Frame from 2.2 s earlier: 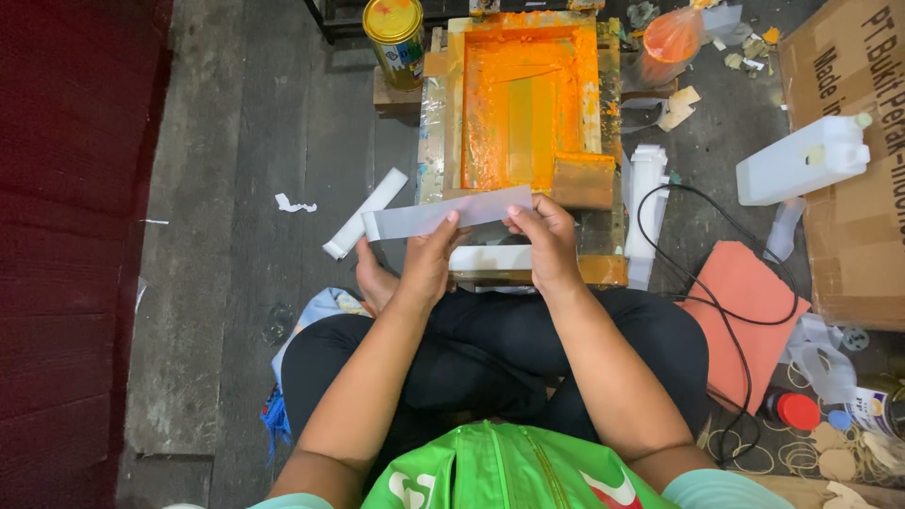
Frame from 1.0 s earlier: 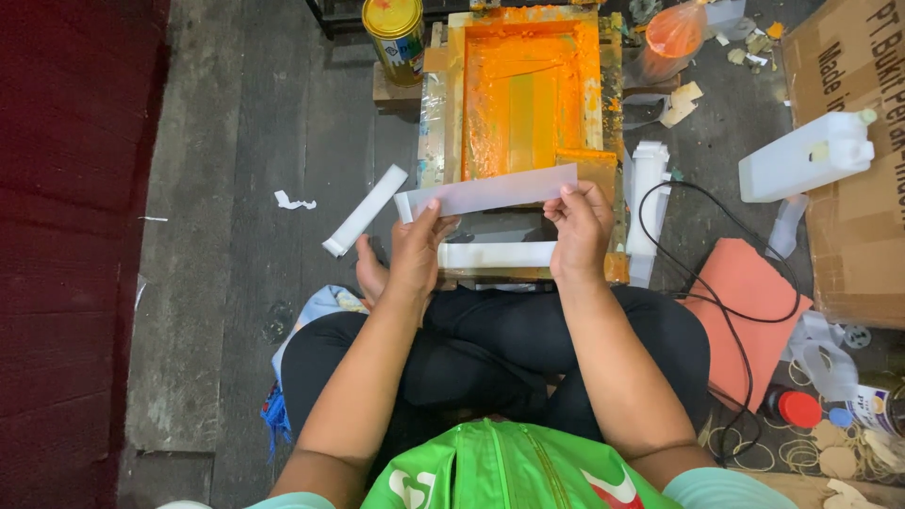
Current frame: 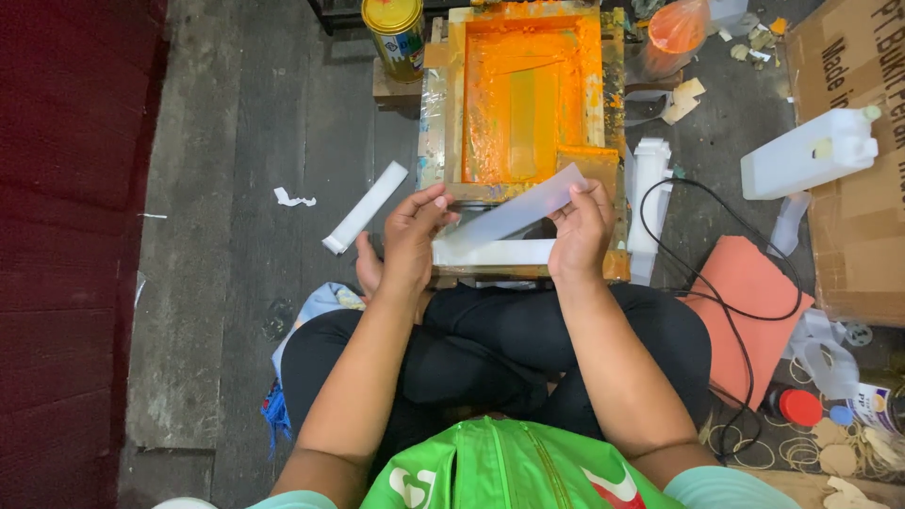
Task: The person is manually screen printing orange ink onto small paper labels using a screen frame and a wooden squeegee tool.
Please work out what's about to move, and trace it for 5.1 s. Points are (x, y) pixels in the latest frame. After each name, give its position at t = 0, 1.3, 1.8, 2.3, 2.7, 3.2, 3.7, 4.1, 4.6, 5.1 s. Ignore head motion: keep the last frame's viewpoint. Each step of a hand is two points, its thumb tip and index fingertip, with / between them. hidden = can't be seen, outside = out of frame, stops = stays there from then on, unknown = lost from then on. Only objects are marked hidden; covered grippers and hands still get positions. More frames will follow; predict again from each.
translucent white label strip: (512, 215) (528, 203) (526, 214) (527, 214) (526, 217) (530, 218) (534, 217) (526, 211) (489, 210) (464, 249)
left hand: (442, 203)/(440, 187) (497, 232)/(500, 227) (516, 248)/(517, 244) (514, 249)/(515, 245) (514, 251)/(515, 246) (515, 253)/(516, 247) (515, 253)/(516, 247) (509, 250)/(510, 242) (472, 226)/(474, 215) (448, 248)/(454, 236)
right hand: (578, 186)/(576, 187) (568, 184)/(552, 164) (544, 192)/(534, 167) (546, 189)/(537, 170) (544, 188)/(539, 169) (548, 188)/(547, 171) (557, 185)/(557, 167) (547, 181)/(542, 157) (542, 213)/(557, 152) (542, 204)/(558, 165)

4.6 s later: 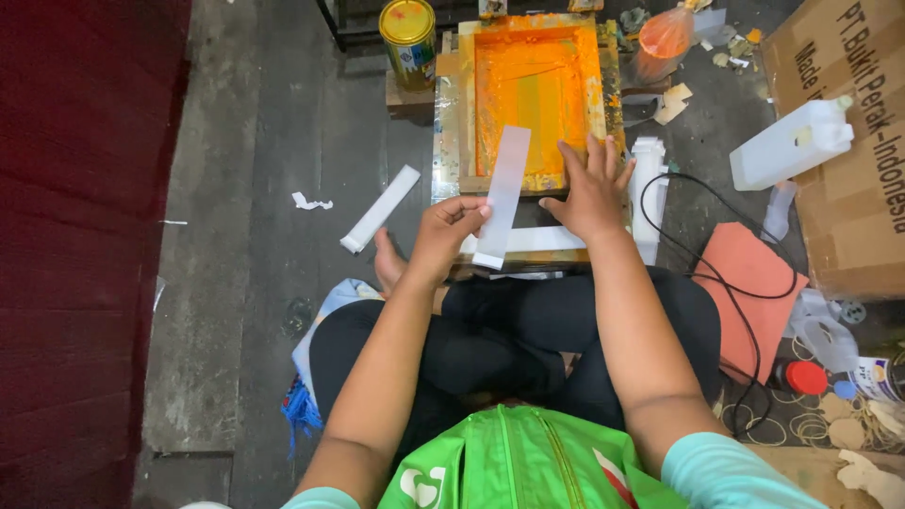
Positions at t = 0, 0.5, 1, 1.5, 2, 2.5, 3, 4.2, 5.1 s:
translucent white label strip: (503, 197) (481, 233) (482, 244) (480, 225) (492, 215) (507, 178) (505, 162) (518, 151) (520, 150)
orange-inked wooden screen frame: (532, 102) (531, 100) (525, 94) (529, 63) (546, 47) (544, 53) (533, 50) stops
wooden squeegee: (594, 165) (593, 158) (603, 137) (621, 84) (654, 49) (627, 64) (619, 61) stops
left hand: (488, 212)/(488, 202) (467, 231)/(471, 222) (462, 242)/(468, 239) (461, 233)/(470, 224) (474, 234)/(479, 204) (494, 200)/(500, 186) (526, 238)/(517, 214) (544, 233)/(524, 201) (544, 232)/(526, 201)
right hand: (549, 203)/(562, 146) (549, 196)/(563, 158) (554, 175)/(574, 139) (571, 117)/(558, 91) (576, 94)/(565, 65) (555, 103)/(547, 80) (550, 105)/(539, 88) stops

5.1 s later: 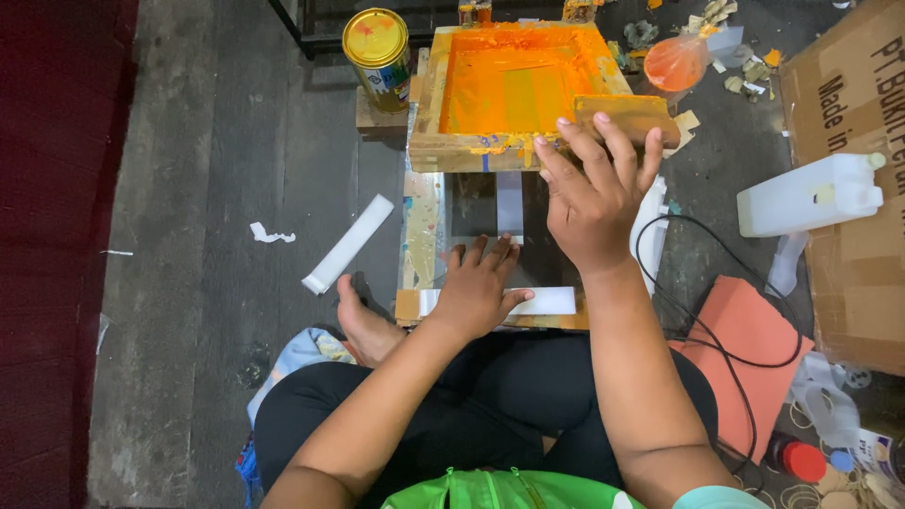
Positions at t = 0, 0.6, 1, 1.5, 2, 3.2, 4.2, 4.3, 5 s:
translucent white label strip: (509, 192) (509, 192) (509, 193) (508, 193) (508, 193) (507, 213) (507, 213) (507, 213) hidden
orange-inked wooden screen frame: (522, 93) (521, 95) (521, 96) (521, 96) (521, 95) (519, 101) (520, 110) (520, 110) (515, 128)
wooden squeegee: (625, 120) (623, 121) (624, 122) (623, 123) (623, 123) (617, 130) (606, 146) (605, 146) (585, 181)
left hand: (532, 291)/(514, 249) (534, 288)/(520, 247) (534, 288)/(519, 248) (534, 287)/(519, 248) (534, 282)/(519, 241) (497, 239)/(451, 184) (491, 232)/(448, 177) (488, 228)/(450, 175) (473, 238)/(466, 208)
right hand: (542, 159)/(530, 142) (543, 159)/(530, 144) (543, 159)/(530, 143) (542, 159)/(529, 144) (543, 160)/(531, 146) (538, 171)/(543, 147) (540, 196)/(544, 157) (540, 200)/(547, 155) (533, 242)/(515, 185)

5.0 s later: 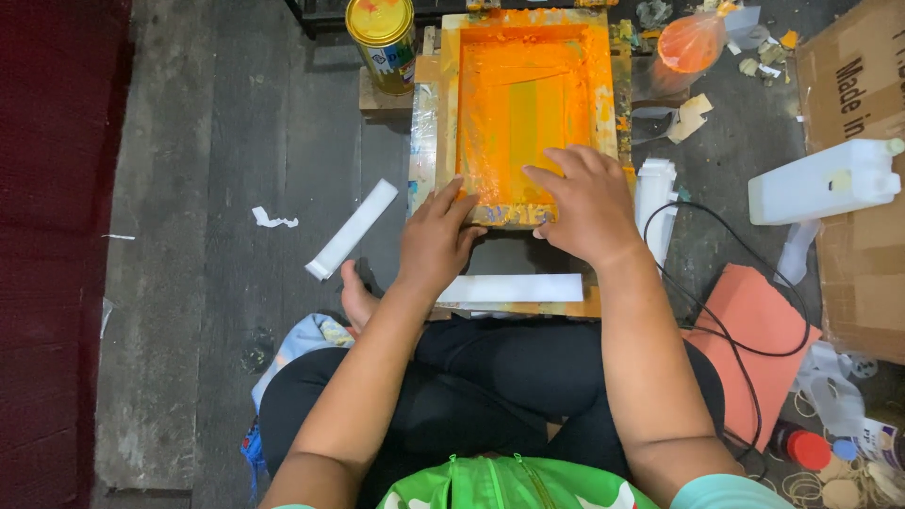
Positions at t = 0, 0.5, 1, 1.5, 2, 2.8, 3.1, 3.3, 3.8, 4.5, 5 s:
wooden squeegee: (598, 170) (594, 185) (595, 188) (596, 191) (598, 195) (544, 122) (541, 133) (539, 144) (544, 189) (542, 188) (546, 124)
left hand: (483, 228)/(476, 197) (476, 237)/(472, 210) (498, 231)/(471, 185) (503, 229)/(462, 188) (495, 239)/(462, 206) (492, 154)/(457, 120) (492, 150)/(457, 114) (490, 168)/(456, 132) (498, 238)/(459, 191) (504, 235)/(453, 212) (499, 188)/(453, 161)
right hand: (544, 232)/(526, 174) (547, 248)/(538, 172) (568, 235)/(563, 161) (566, 238)/(567, 163) (585, 207)/(568, 191) (543, 142)/(526, 109) (534, 150)/(525, 118) (532, 160)/(522, 133) (534, 196)/(526, 186) (543, 190)/(543, 204) (546, 143)/(531, 113)

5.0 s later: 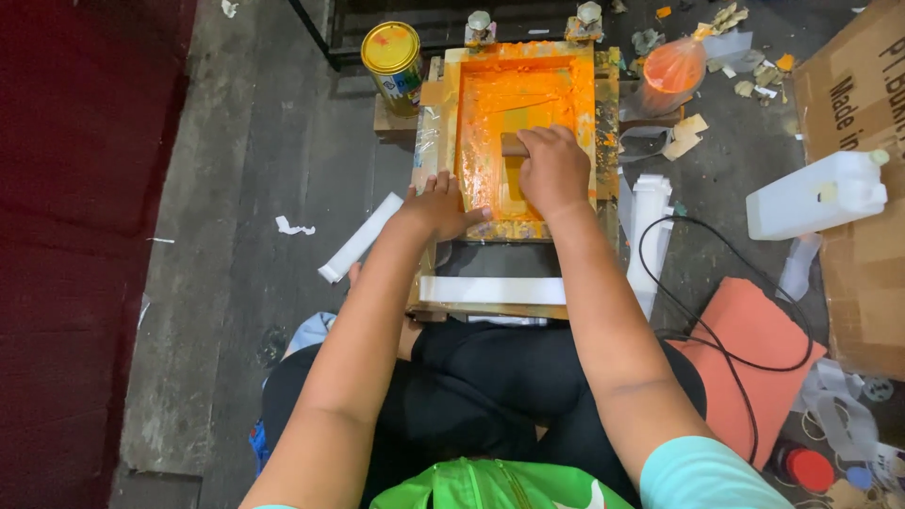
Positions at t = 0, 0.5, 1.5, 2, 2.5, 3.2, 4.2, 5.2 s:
wooden squeegee: (534, 144) (530, 155) (526, 204) stops
left hand: (490, 203)/(451, 178) (486, 204)/(454, 163) (481, 272)/(446, 228) (480, 271)/(447, 231) stops
right hand: (534, 161)/(521, 135) (525, 168)/(516, 144) (523, 205)/(523, 217) (521, 203)/(531, 214) (521, 207)/(523, 215) (523, 206)/(521, 212) (521, 206)/(523, 216) (526, 209)/(519, 208)

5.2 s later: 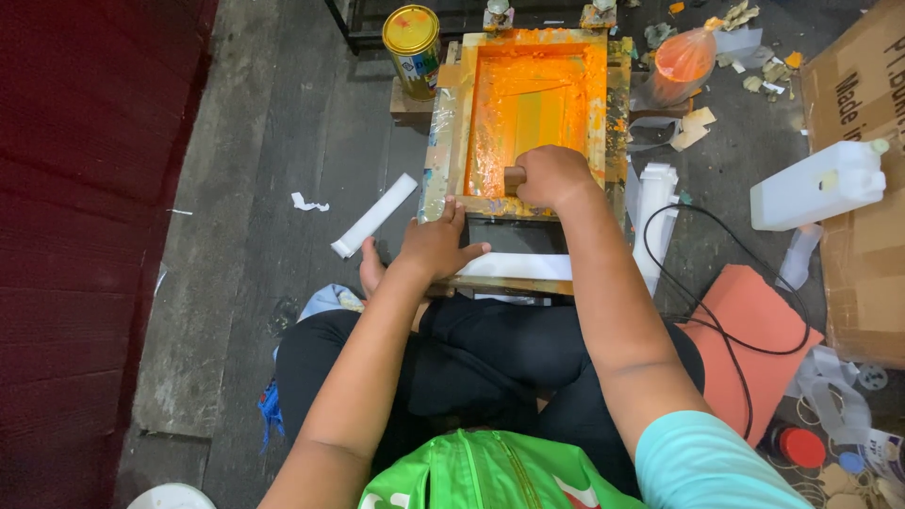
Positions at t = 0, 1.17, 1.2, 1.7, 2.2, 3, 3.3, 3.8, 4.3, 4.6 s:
wooden squeegee: (536, 180) (546, 127) (546, 126) (544, 147) (540, 193) (540, 141) (540, 156) (534, 188) (530, 165) (544, 140)
left hand: (488, 245)/(459, 208) (483, 199)/(460, 164) (483, 197)/(461, 161) (488, 205)/(466, 170) (487, 256)/(462, 214) (488, 211)/(464, 171) (488, 220)/(464, 175) (484, 246)/(463, 199) (486, 251)/(462, 208) (484, 225)/(464, 184)
right hand: (534, 183)/(527, 184) (550, 142)/(532, 122) (551, 140)/(533, 118) (542, 160)/(534, 138) (548, 198)/(540, 201) (541, 156)/(533, 133) (535, 169)/(528, 143) (539, 192)/(526, 179) (535, 175)/(530, 176) (544, 155)/(537, 130)

